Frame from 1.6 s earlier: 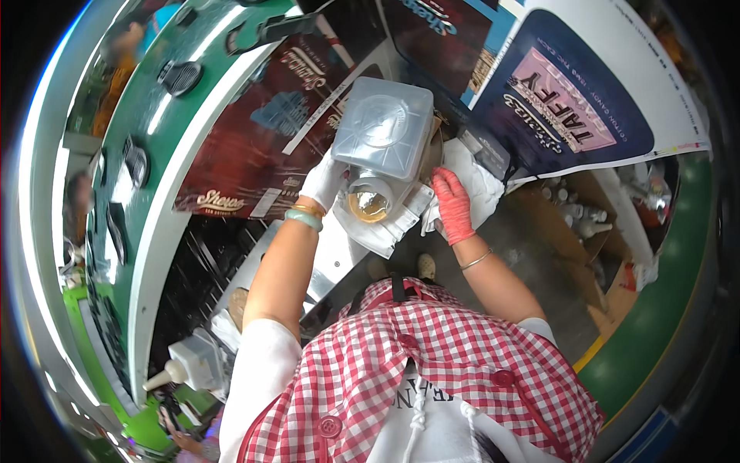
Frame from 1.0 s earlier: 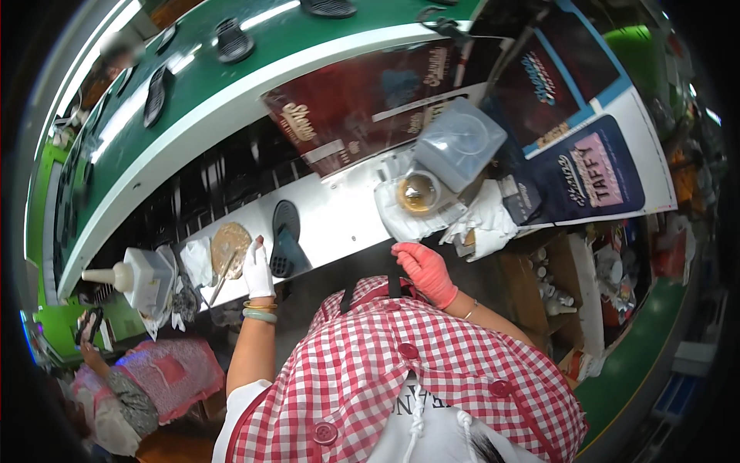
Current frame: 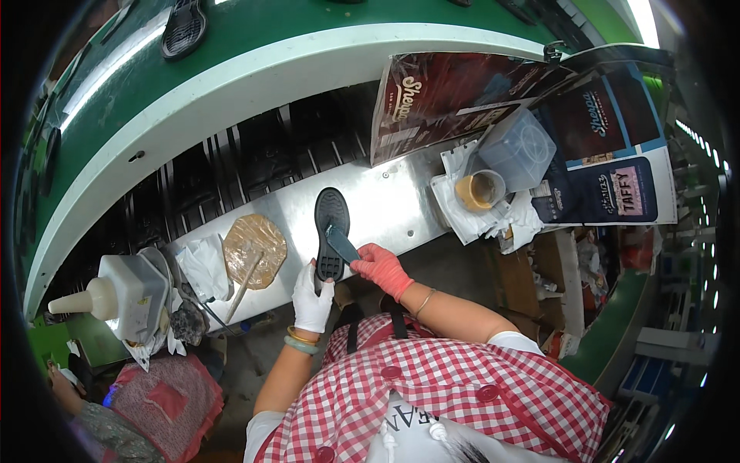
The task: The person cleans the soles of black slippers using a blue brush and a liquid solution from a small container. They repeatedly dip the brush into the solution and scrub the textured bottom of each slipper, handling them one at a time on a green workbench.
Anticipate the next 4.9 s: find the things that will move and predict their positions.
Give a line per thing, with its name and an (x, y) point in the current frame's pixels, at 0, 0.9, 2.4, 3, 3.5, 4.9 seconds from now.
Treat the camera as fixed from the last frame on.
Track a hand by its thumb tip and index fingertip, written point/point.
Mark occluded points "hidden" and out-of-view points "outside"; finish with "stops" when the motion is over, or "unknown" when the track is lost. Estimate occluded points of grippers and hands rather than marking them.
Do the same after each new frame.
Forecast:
blue brush: (342, 244) (507, 240) (532, 240) (523, 227) (526, 210) (494, 196)
black slipper sole: (331, 233) (332, 233) (332, 233) (332, 233) (328, 224) (417, 237)
left hand: (328, 281)/(311, 262) (399, 232)/(392, 212) (447, 190)/(443, 177) (406, 215)/(397, 195) (336, 259)/(306, 243) (399, 248)/(399, 228)
right hand: (351, 264)/(356, 255) (523, 262)/(524, 258) (551, 256)/(547, 254) (543, 244)/(541, 241) (548, 213)/(547, 205) (503, 195)/(499, 189)

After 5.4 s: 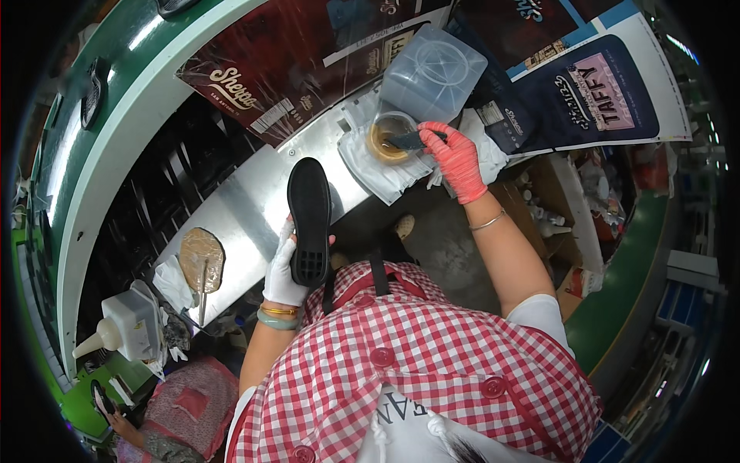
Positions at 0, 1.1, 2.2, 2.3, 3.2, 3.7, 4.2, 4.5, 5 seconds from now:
blue brush: (410, 140) (304, 208) (294, 277) (297, 277) (282, 272) (349, 229) (410, 141) (406, 141) (331, 187)
black slipper sole: (309, 222) (280, 212) (302, 216) (310, 227) (330, 262) (312, 246) (275, 248) (275, 241) (278, 180)
left hand: (291, 238)/(296, 212) (225, 236)/(270, 198) (233, 218)/(296, 194) (239, 215)/(311, 202) (268, 204)/(337, 242) (266, 211)/(311, 227) (245, 256)/(277, 249) (250, 252)/(277, 246) (242, 208)/(289, 187)
right hand: (427, 133)/(424, 128) (334, 182)/(324, 179) (310, 255)/(302, 250) (306, 251)/(301, 248) (273, 240)/(282, 245) (368, 187)/(364, 196) (427, 131)/(424, 130) (424, 131)/(420, 131) (377, 156)/(358, 155)

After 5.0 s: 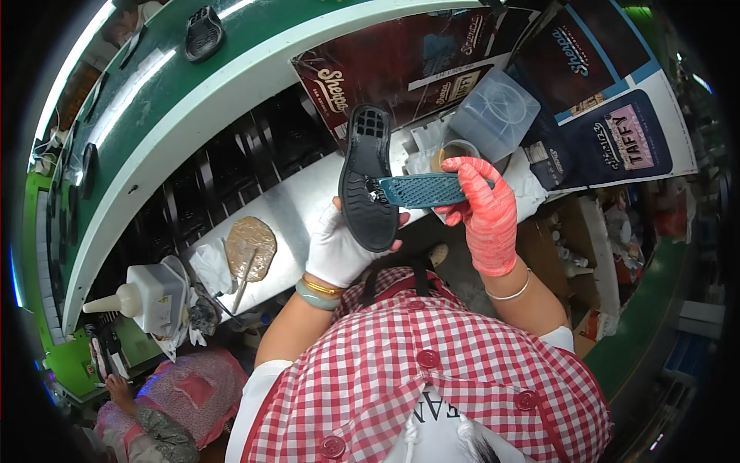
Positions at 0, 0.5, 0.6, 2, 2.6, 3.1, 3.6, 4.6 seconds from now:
blue brush: (425, 190) (415, 195) (416, 191) (407, 253) (386, 250) (397, 249) (419, 250) (477, 153)
black slipper sole: (369, 178) (377, 183) (379, 184) (395, 204) (396, 250) (395, 255) (390, 257) (328, 222)
left hand: (333, 196)/(377, 187) (336, 210)/(389, 191) (336, 213)/(389, 193) (335, 201)/(394, 202) (360, 211)/(403, 225) (360, 217)/(391, 238) (362, 216)/(385, 237) (272, 213)/(326, 208)
right hand: (468, 170)/(450, 167) (455, 184)/(438, 175) (458, 180)/(441, 171) (440, 227)/(424, 229) (393, 217)/(389, 230) (402, 223)/(395, 230) (425, 227)/(415, 232) (542, 202)/(520, 165)

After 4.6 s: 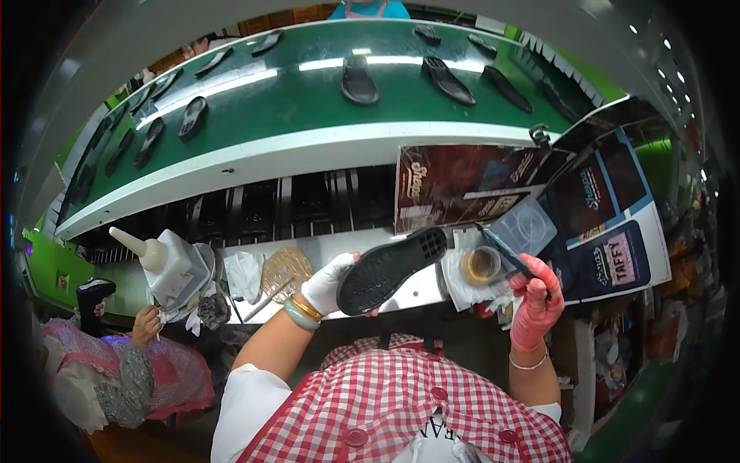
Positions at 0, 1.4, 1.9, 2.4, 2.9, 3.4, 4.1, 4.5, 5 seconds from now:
blue brush: (504, 250) (491, 273) (487, 271) (458, 273) (450, 290) (446, 308) (441, 307) (432, 309) (462, 307)
black slipper sole: hidden (328, 221) (394, 277) (413, 269) (424, 265) (433, 268) (434, 319) (437, 325) (418, 309)
left hand: (354, 248)/(389, 261) (336, 262)/(334, 233) (380, 284)/(390, 270) (370, 259)/(407, 259) (380, 257)/(417, 254) (390, 255)/(432, 254) (420, 267)/(451, 301) (420, 264)/(445, 310) (402, 266)/(421, 294)
right hand: (537, 285)/(529, 263) (506, 271)/(503, 271) (503, 268)/(500, 268) (487, 265)/(476, 263) (477, 282)/(465, 280) (467, 303)/(459, 298) (452, 290)/(444, 292) (445, 293)/(437, 294) (495, 287)/(484, 293)

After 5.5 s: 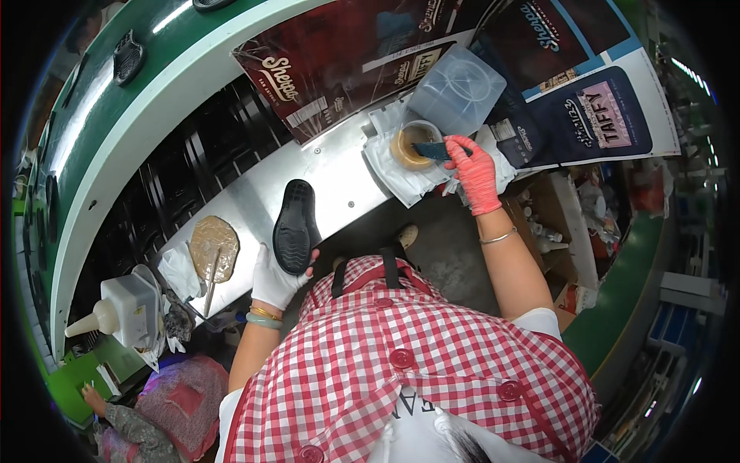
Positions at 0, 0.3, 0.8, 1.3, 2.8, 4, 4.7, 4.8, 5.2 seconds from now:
blue brush: (434, 150) (429, 153) (380, 191) (393, 171) (367, 240) (392, 246) (347, 249) (354, 248) (434, 133)
black slipper sole: (295, 227) (308, 222) (338, 171) (348, 184) (358, 195) (361, 252) (331, 242) (331, 241) (177, 215)
left hand: (263, 242)/(293, 231) (282, 236)/(310, 228) (297, 202)/(351, 187) (307, 229)/(359, 204) (299, 197)/(352, 197) (322, 205)/(357, 235) (315, 206)/(349, 234) (308, 207)/(344, 234) (131, 234)/(170, 201)
right hand: (449, 143)/(446, 141) (448, 143)/(444, 144) (422, 172)/(401, 166) (435, 161)/(420, 151) (392, 215)/(377, 217) (398, 222)/(387, 224) (393, 276)/(381, 254) (400, 274)/(389, 253) (504, 166)/(480, 138)

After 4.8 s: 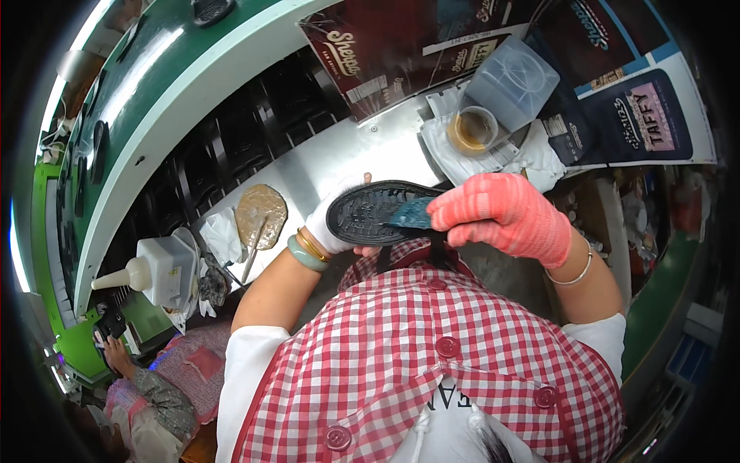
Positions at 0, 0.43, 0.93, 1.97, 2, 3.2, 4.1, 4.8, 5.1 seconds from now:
blue brush: (413, 214) (497, 108) (494, 120) (486, 133) (485, 133) (405, 189) (399, 224) (397, 220) (423, 219)
black slipper sole: (385, 213) (234, 168) (103, 130) hidden hidden hidden hidden hidden hidden
black slipper sole: hidden hidden hidden (342, 162) (348, 164) (372, 164) (407, 203) (418, 228) (408, 226)
left hand: (365, 177)/(399, 207) (182, 183)/(227, 155) (106, 137)/(97, 143) (336, 199)/(341, 166) (335, 195)/(348, 168) (310, 178)/(371, 158) (353, 165)/(420, 182) (375, 162)/(420, 203) (367, 161)/(409, 209)
right hand: (454, 245)/(446, 223) (561, 143)/(538, 118) (541, 137)/(534, 125) (505, 127)/(499, 127) (505, 127)/(499, 126) (437, 168)/(423, 166) (413, 192)/(406, 198) (404, 190)/(400, 197) (438, 191)/(432, 199)

